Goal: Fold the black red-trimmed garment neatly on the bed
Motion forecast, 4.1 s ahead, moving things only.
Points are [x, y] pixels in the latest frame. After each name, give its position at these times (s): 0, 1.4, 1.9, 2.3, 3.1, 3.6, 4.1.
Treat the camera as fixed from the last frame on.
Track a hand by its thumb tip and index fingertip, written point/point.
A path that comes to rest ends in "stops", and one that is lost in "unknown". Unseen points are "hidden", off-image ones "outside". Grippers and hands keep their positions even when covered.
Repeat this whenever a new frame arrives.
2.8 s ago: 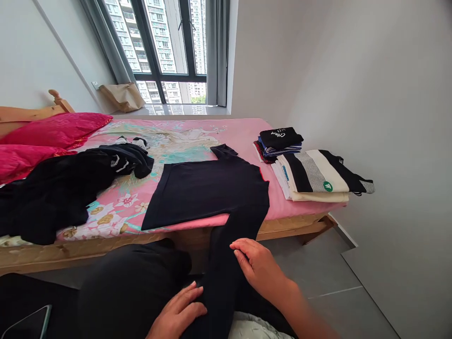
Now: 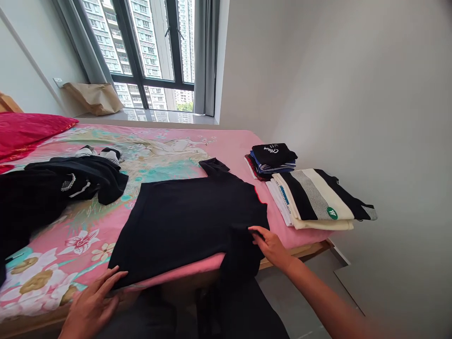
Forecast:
black long-sleeved top with red trim: [191, 221] [192, 222] [192, 222] [195, 222] [190, 206] [189, 205] [195, 206]
left hand: [117, 291]/[125, 272] [119, 290]/[124, 273] [117, 291]/[125, 273] [110, 294]/[120, 273] [117, 237]/[118, 233] [130, 224]/[127, 221] [136, 218]/[132, 222]
right hand: [255, 234]/[249, 227] [240, 217]/[236, 206] [247, 254]/[242, 242] [257, 252]/[243, 239] [246, 195]/[236, 194] [249, 196]/[252, 188] [258, 210]/[259, 209]

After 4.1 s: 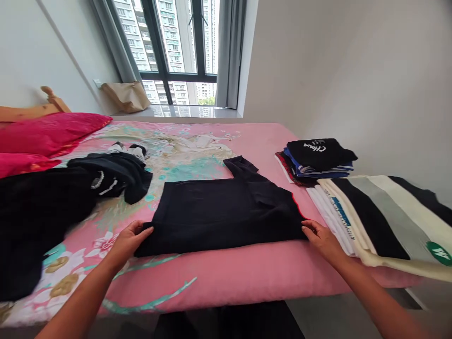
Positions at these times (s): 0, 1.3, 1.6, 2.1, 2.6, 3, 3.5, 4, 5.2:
left hand: [155, 227]/[151, 228] [152, 258]/[151, 241] [151, 257]/[151, 236] [179, 270]/[187, 251] [153, 253]/[150, 247] [154, 234]/[153, 235] [157, 239]/[152, 239] [158, 233]/[154, 227] [193, 256]/[192, 235]
right hand: [301, 227]/[300, 224] [300, 236]/[302, 239] [300, 240]/[307, 245] [298, 237]/[299, 239] [288, 226]/[289, 222] [283, 212]/[284, 217] [274, 207]/[276, 208] [269, 210]/[265, 203] [240, 259]/[237, 236]

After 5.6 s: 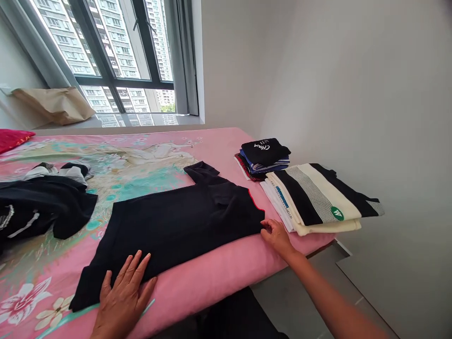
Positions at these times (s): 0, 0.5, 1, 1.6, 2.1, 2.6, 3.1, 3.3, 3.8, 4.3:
black long-sleeved top with red trim: [180, 231] [183, 228] [182, 225] [180, 221] [190, 225] [188, 230] [186, 229] [186, 228] [192, 225] [188, 227]
left hand: [151, 278]/[149, 255] [149, 277]/[147, 255] [149, 265]/[147, 249] [221, 200]/[229, 196] [201, 140]/[201, 139] [174, 149]/[179, 149] [158, 172]/[179, 169] [107, 220]/[135, 219] [95, 264]/[98, 270] [125, 250]/[119, 260]
right hand: [265, 229]/[261, 222] [261, 233]/[253, 222] [232, 247]/[224, 234] [232, 249]/[224, 232] [232, 251]/[223, 233] [224, 261]/[213, 246] [212, 247]/[205, 231] [213, 246]/[212, 228] [212, 248]/[221, 245] [211, 247]/[219, 242]

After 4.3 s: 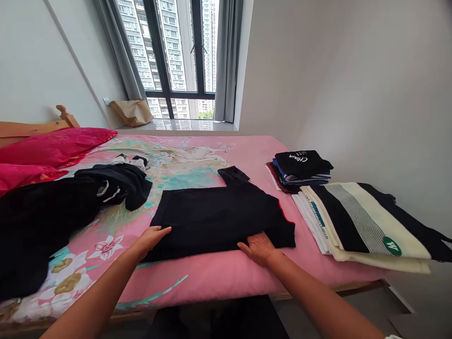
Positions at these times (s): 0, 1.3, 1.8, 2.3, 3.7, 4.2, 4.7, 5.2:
left hand: [173, 226]/[167, 232] [161, 230]/[157, 223] [165, 248]/[171, 231] [158, 242]/[171, 231] [181, 246]/[179, 230] [185, 238]/[187, 224] [192, 242]/[191, 226] [192, 241]/[191, 225]
right hand: [239, 242]/[245, 240] [254, 253]/[255, 244] [255, 251]/[255, 242] [255, 251]/[255, 239] [260, 243]/[259, 238] [193, 236]/[197, 222] [249, 217]/[251, 206] [259, 229]/[263, 215]

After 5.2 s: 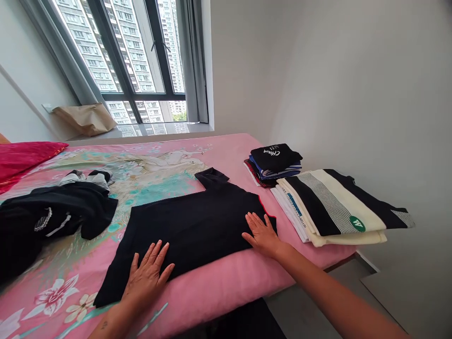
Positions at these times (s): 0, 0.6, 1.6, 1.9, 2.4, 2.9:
left hand: [170, 264]/[168, 245] [160, 265]/[157, 247] unknown
right hand: [242, 234]/[245, 217] [204, 248]/[204, 229] [210, 195]/[209, 194] [222, 177]/[224, 175] [220, 160]/[220, 158] [257, 270]/[243, 265]

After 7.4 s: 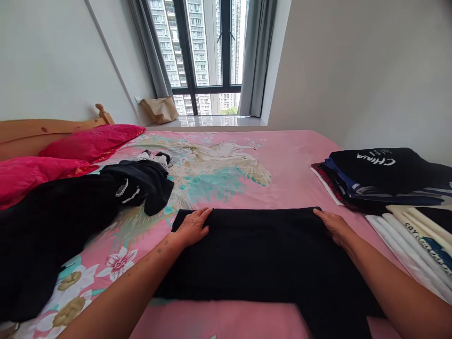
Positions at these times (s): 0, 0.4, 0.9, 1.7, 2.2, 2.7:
left hand: [208, 227]/[213, 209] [204, 217]/[214, 208] [205, 212]/[211, 204] [199, 211]/[211, 201] [205, 213]/[208, 201] [220, 237]/[215, 218]
right hand: [312, 210]/[312, 212] [311, 210]/[312, 213] [312, 210]/[312, 212] [312, 210]/[312, 213] [312, 210]/[313, 213] [318, 207]/[321, 212]

